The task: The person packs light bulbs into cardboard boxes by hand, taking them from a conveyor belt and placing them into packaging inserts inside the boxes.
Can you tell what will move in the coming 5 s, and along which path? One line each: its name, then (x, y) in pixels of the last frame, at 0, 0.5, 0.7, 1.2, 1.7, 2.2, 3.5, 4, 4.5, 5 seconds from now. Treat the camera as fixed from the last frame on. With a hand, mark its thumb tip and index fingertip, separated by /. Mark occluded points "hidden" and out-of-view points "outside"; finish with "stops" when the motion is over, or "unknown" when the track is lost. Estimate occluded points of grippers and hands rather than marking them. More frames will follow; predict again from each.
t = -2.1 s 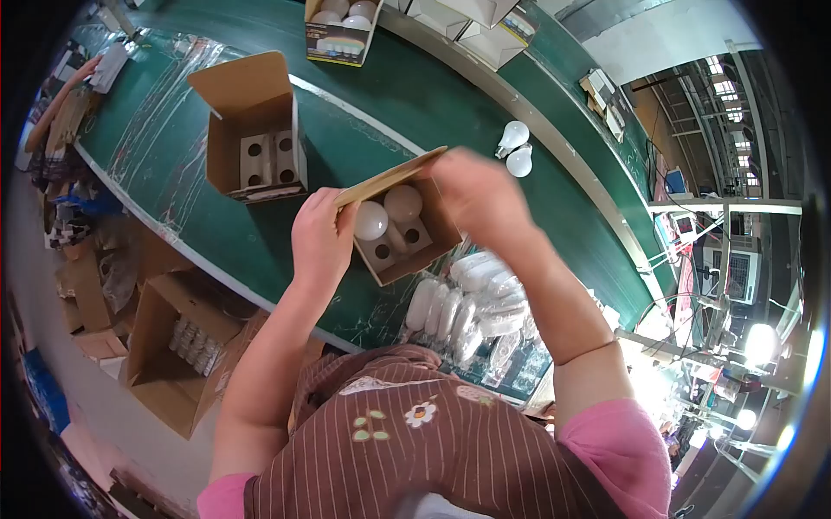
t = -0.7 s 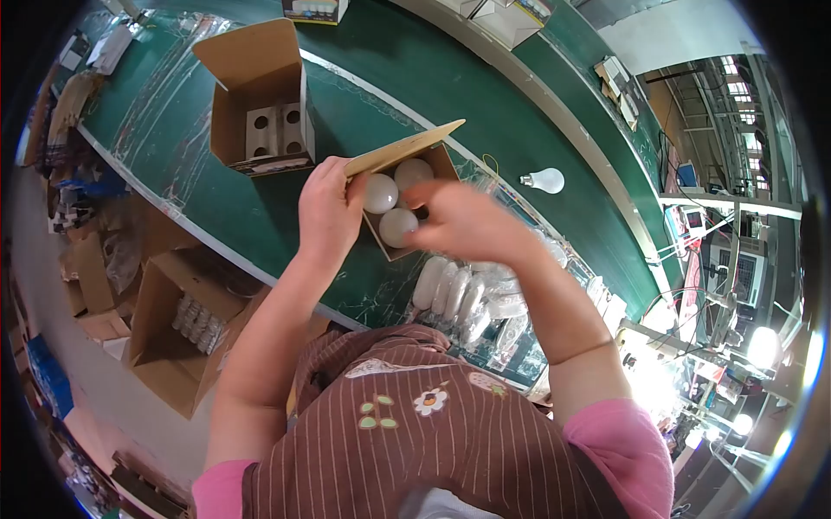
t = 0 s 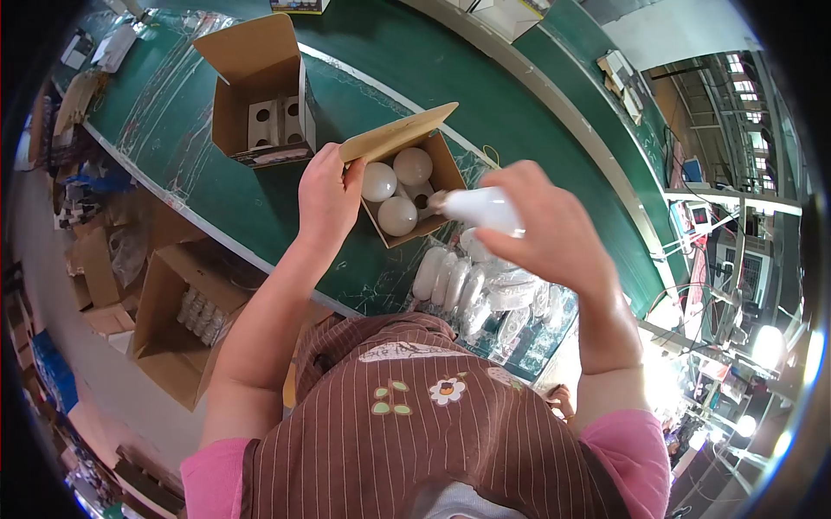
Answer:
open cardboard bulb box: (405, 182) (412, 179) (410, 174) (432, 42) outside stops
open cardboard bulb box: hidden hidden hidden outside outside outside (399, 199) stops
white light bulb: (397, 215) (397, 215) (397, 215) (409, 62) outside outside hidden hidden hidden hidden
white light bulb: (483, 209) (429, 200) (423, 206) (420, 88) (417, 6) (417, 6) hidden hidden hidden hidden
plastic-wrapped white remote: hidden hidden hidden hidden hidden hidden (551, 254) (570, 257) (456, 234) hidden
left hand: (362, 160)/(356, 156) (364, 164)/(358, 157) (361, 162)/(357, 156) (289, 151)/(278, 114) (292, 151)/(292, 141) (293, 154)/(289, 144) (357, 174)/(355, 162) (465, 290)/(458, 208) (409, 245)/(397, 192) (359, 186)/(358, 180)
right hand: (488, 230)/(498, 186) (427, 210)/(430, 185) (417, 228)/(415, 202) (434, 78)/(431, 76) outside unknown

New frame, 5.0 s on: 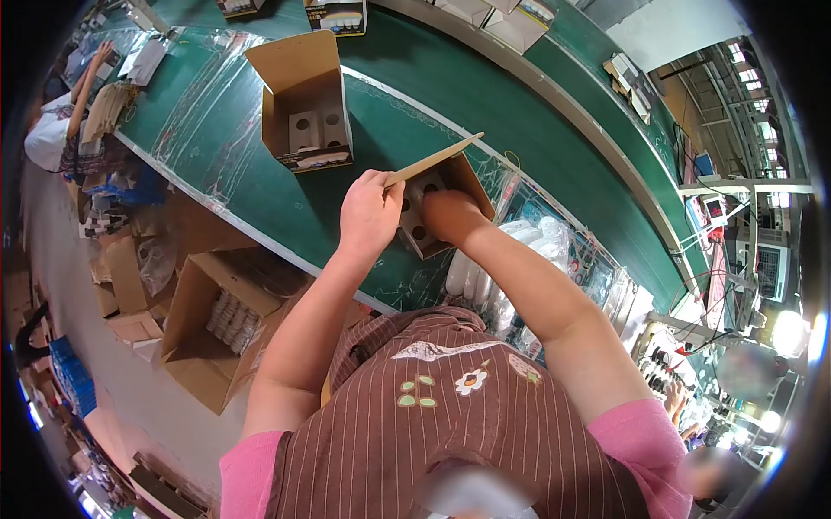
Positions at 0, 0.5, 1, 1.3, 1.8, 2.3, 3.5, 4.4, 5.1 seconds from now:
open cardboard bulb box: (304, 109) (304, 109) (304, 109) (304, 109) (297, 118) (313, 125) stops
open cardboard bulb box: (439, 197) (440, 201) (444, 200) (443, 192) (439, 167) (446, 172) (490, 192) (489, 193) (473, 198)
white light bulb: hidden hidden hidden hidden (676, 271) (676, 271) (603, 208) (460, 198) (464, 192)
left hand: (398, 184)/(396, 180) (399, 184)/(398, 181) (400, 182)/(396, 181) (408, 169)/(404, 156) (319, 167)/(316, 155) (387, 151)/(379, 127) (452, 178)/(450, 177) (446, 176)/(437, 172) (422, 182)/(420, 171)
right hand: (433, 218)/(434, 206) (423, 232)/(423, 209) (420, 232)/(425, 213) (475, 233)/(476, 210) (443, 231)/(442, 228) (630, 239)/(641, 231) (607, 207)/(607, 173) (449, 213)/(457, 199) (642, 266)/(654, 255)

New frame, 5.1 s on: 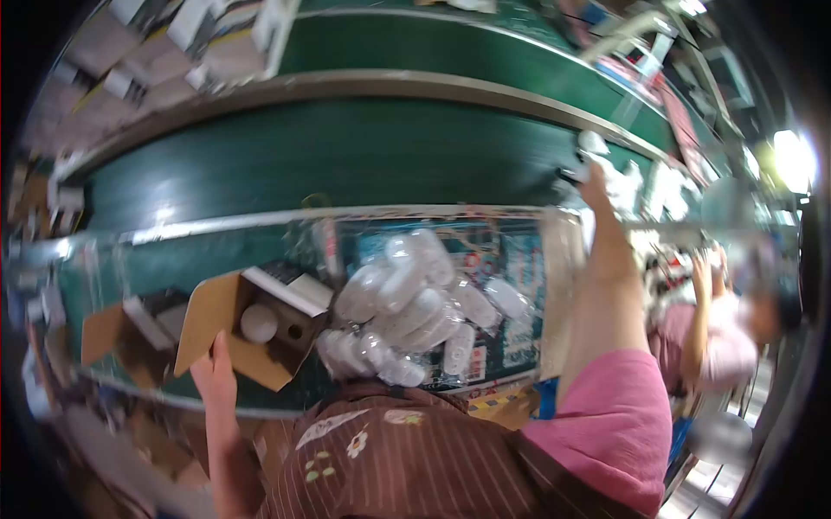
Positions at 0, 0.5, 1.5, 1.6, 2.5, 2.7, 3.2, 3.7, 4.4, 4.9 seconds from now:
open cardboard bulb box: (260, 324) (290, 295) (262, 291) (252, 300) (286, 246) (295, 239) (279, 277) (298, 267) (299, 247) (304, 243)
white light bulb: (587, 174) (444, 190) (265, 283) stops
white light bulb: hidden hidden (603, 193) (598, 180) (270, 359) (287, 326) stops
white light bulb: hidden hidden (557, 130) (557, 130) (557, 130) (557, 130) (541, 127) (522, 124) (288, 297) (304, 282)
left hand: (219, 335)/(215, 322) (221, 330)/(220, 327) (218, 328)/(213, 312) (214, 326)/(210, 312) (224, 307)/(221, 295) (219, 313)/(219, 308) (221, 310)/(216, 294) (223, 310)/(220, 311) (218, 313)/(219, 305) (218, 310)/(218, 302)
right hand: (580, 179)/(587, 158) (452, 213)/(450, 168) (537, 183)/(540, 158) (580, 183)/(585, 158) (288, 365)/(284, 317) (296, 330)/(301, 315) (498, 121)/(500, 96) (514, 141)/(525, 111) (292, 317)/(276, 290) (317, 303)/(311, 291)

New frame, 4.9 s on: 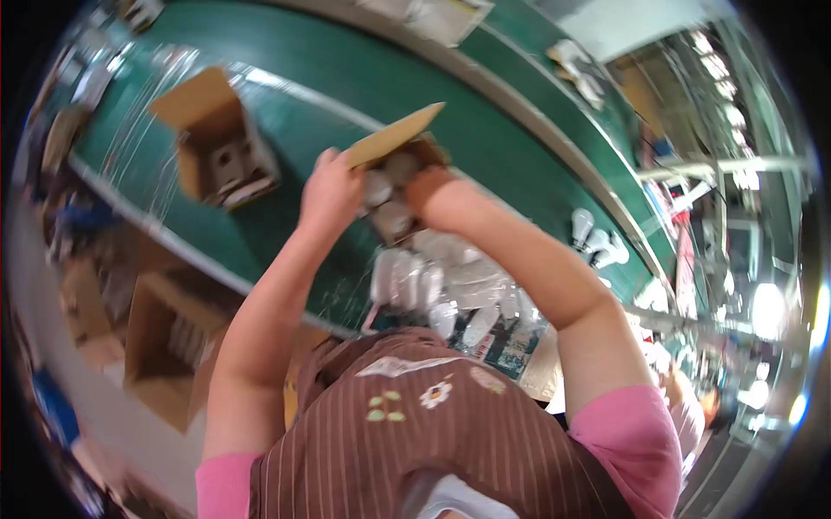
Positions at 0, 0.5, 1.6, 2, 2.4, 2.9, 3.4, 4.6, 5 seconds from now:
open cardboard bulb box: (218, 145) (228, 148) (292, 169) (314, 178) (322, 171) (359, 209) (345, 213) (370, 207) (356, 219)
open cardboard bulb box: (403, 179) (342, 145) (348, 27) stops
white light bulb: (374, 188) (386, 164) hidden hidden hidden (331, 19) (331, 19) hidden hidden
white light bulb: (401, 167) (415, 147) hidden hidden hidden (360, 20) (360, 20) hidden hidden
white light bulb: (421, 197) hidden hidden hidden hidden (361, 35) (361, 35) hidden hidden
white light bulb: (582, 226) (582, 226) (540, 205) (520, 252) (414, 252) (365, 220) (334, 217) (336, 210) (336, 210)
white light bulb: (596, 243) (596, 243) (596, 243) (596, 243) (596, 243) (596, 243) (596, 243) (366, 198) (371, 199)
white light bulb: hidden (581, 238) (581, 238) (581, 238) (581, 238) (581, 238) (581, 238) (581, 238) (544, 210)
left hand: (357, 163)/(351, 161) (262, 140)/(240, 114) (310, 160)/(279, 144) (345, 172)/(324, 149) (319, 173)/(317, 165) (321, 188)/(319, 188) stops
right hand: (427, 216)/(423, 206) (411, 199)/(414, 195) (538, 196)/(545, 188) (524, 254)/(524, 235) (402, 275)/(424, 224) (359, 240)/(378, 207) (349, 229)/(346, 211) (367, 214)/(362, 200) (550, 200)/(546, 180)

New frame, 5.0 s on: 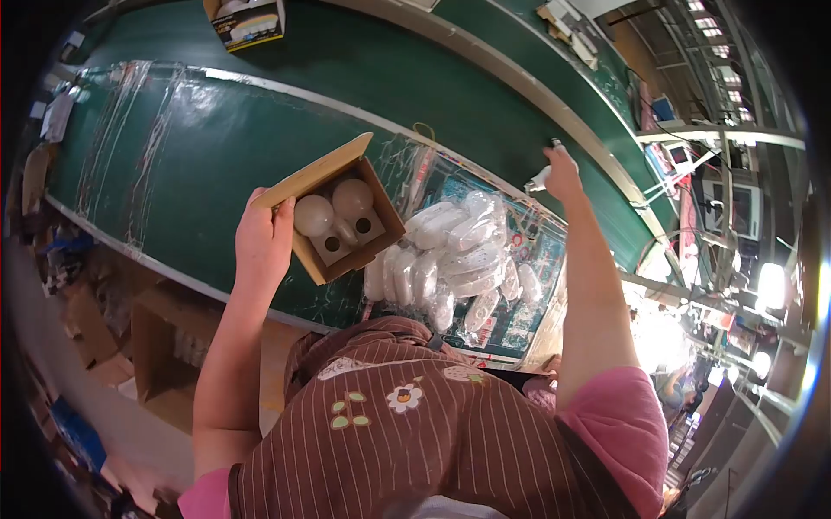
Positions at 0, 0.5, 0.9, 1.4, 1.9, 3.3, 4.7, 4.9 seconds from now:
open cardboard bulb box: (338, 215) (343, 207) (352, 201) (321, 219) (331, 220) (357, 205) (194, 4) (194, 4)
white light bulb: (543, 179) (438, 221) (338, 243) outside stops
white light bulb: (560, 151) (560, 151) (560, 151) (560, 151) (511, 169) (361, 243) outside outside
left hand: (289, 197)/(288, 198) (288, 198)/(285, 196) (287, 200)/(285, 193) (286, 197)/(286, 191) (289, 198)/(285, 200) (293, 202)/(292, 193) (262, 235)/(251, 207) (263, 236)/(253, 209)
right hand: (550, 172)/(545, 151) (436, 261)/(442, 200) (332, 269)/(344, 249) (436, 184)/(424, 164) (512, 187)/(523, 156) (375, 244)/(374, 236) unknown

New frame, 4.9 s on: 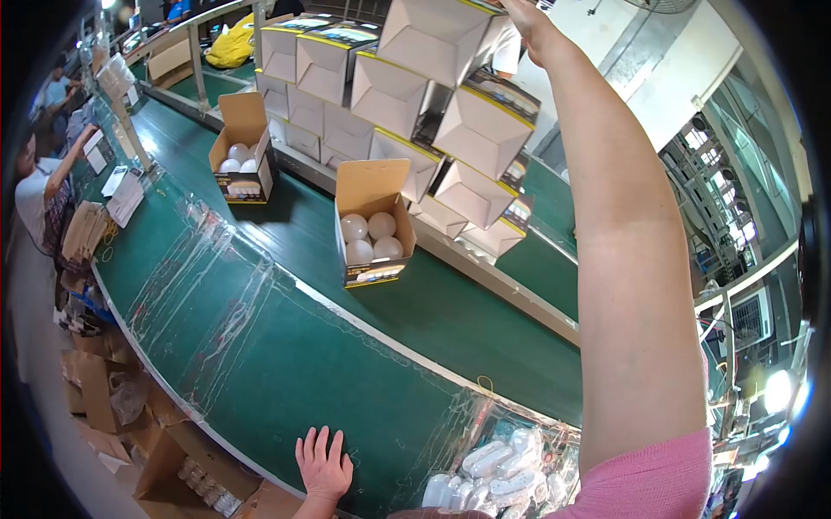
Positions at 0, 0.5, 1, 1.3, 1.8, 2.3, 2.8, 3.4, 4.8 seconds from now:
open cardboard bulb box: (439, 36) (415, 52) (378, 377) (393, 436) (405, 434) (379, 450) (384, 445) (408, 501) (421, 466)
plastic-wrapped white remote: hidden hidden hidden hidden hidden (524, 472) (523, 470) outside hidden
left hand: (345, 458)/(338, 435) (345, 459)/(338, 436) (341, 459)/(334, 439) (344, 461)/(336, 426) (373, 451)/(367, 418) (357, 447)/(350, 432) (360, 445)/(353, 432) (462, 518)/(468, 498) (378, 465)/(373, 454)
right hand: outside/(497, 3) outside (422, 447)/(397, 438) (434, 502)/(419, 498) (452, 499)/(443, 498) (541, 460)/(539, 450) (521, 473)/(523, 459) outside (408, 462)/(412, 447)

